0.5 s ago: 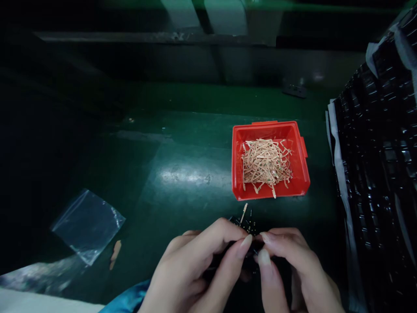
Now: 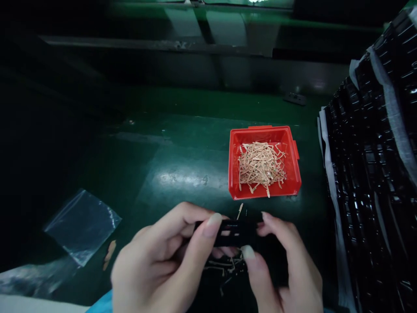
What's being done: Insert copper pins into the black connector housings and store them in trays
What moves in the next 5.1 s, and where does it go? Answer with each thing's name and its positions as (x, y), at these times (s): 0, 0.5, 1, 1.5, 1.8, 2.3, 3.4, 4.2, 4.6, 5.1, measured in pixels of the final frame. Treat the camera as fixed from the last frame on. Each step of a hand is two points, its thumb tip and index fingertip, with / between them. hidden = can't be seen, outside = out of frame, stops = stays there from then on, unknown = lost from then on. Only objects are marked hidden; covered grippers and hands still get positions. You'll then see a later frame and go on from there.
flat black plastic connector housing: (233, 232) (251, 247) (252, 260) (253, 262) (255, 254) (254, 256) (241, 250) (244, 265) (245, 268) (248, 267)
left hand: (222, 216)/(223, 233) (250, 219)/(242, 242) (249, 230)/(232, 252) (252, 239)/(230, 255) (247, 236)/(247, 250) (252, 238)/(240, 254) (246, 232)/(241, 240) (243, 254)/(264, 256) (245, 265)/(266, 263) (247, 286)/(261, 273)
right hand: (253, 242)/(260, 214) (269, 253)/(274, 231) (270, 259)/(280, 235) (271, 264)/(284, 238) (272, 260)/(286, 238) (268, 255)/(279, 237) (267, 257)/(247, 243) (266, 258)/(256, 265) (269, 258)/(258, 270) (270, 254)/(261, 264)

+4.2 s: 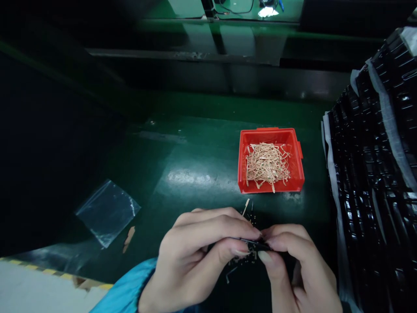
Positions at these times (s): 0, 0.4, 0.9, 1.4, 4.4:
flat black plastic connector housing: (253, 245) (253, 248) (256, 248) (255, 249) (269, 239)
left hand: (253, 236)/(271, 236) (254, 244)/(273, 241) (257, 256)/(268, 250) (260, 260)/(263, 250) (253, 294)/(278, 269)
right hand: (271, 243)/(263, 248) (274, 243)/(265, 252) (275, 242)/(267, 248) (278, 243)/(260, 254) (291, 250)/(281, 258)

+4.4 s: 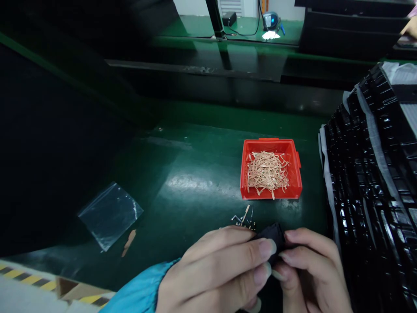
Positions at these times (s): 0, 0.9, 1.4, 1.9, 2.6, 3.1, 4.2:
flat black plastic connector housing: (268, 241) (267, 239) (269, 240) (268, 249) (257, 260) (260, 267) (265, 259)
left hand: (253, 291)/(277, 266) (256, 275)/(279, 261) (256, 269)/(273, 269) (268, 281)/(266, 266) (262, 271)/(266, 260) (271, 277)/(272, 269) (272, 267)/(275, 259)

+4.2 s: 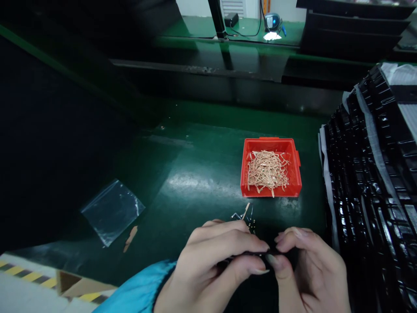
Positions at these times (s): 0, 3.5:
flat black plastic connector housing: (265, 253) (271, 269)
left hand: (271, 260)/(274, 253) (273, 285)/(272, 279)
right hand: (282, 246)/(296, 233) (293, 264)/(336, 244)

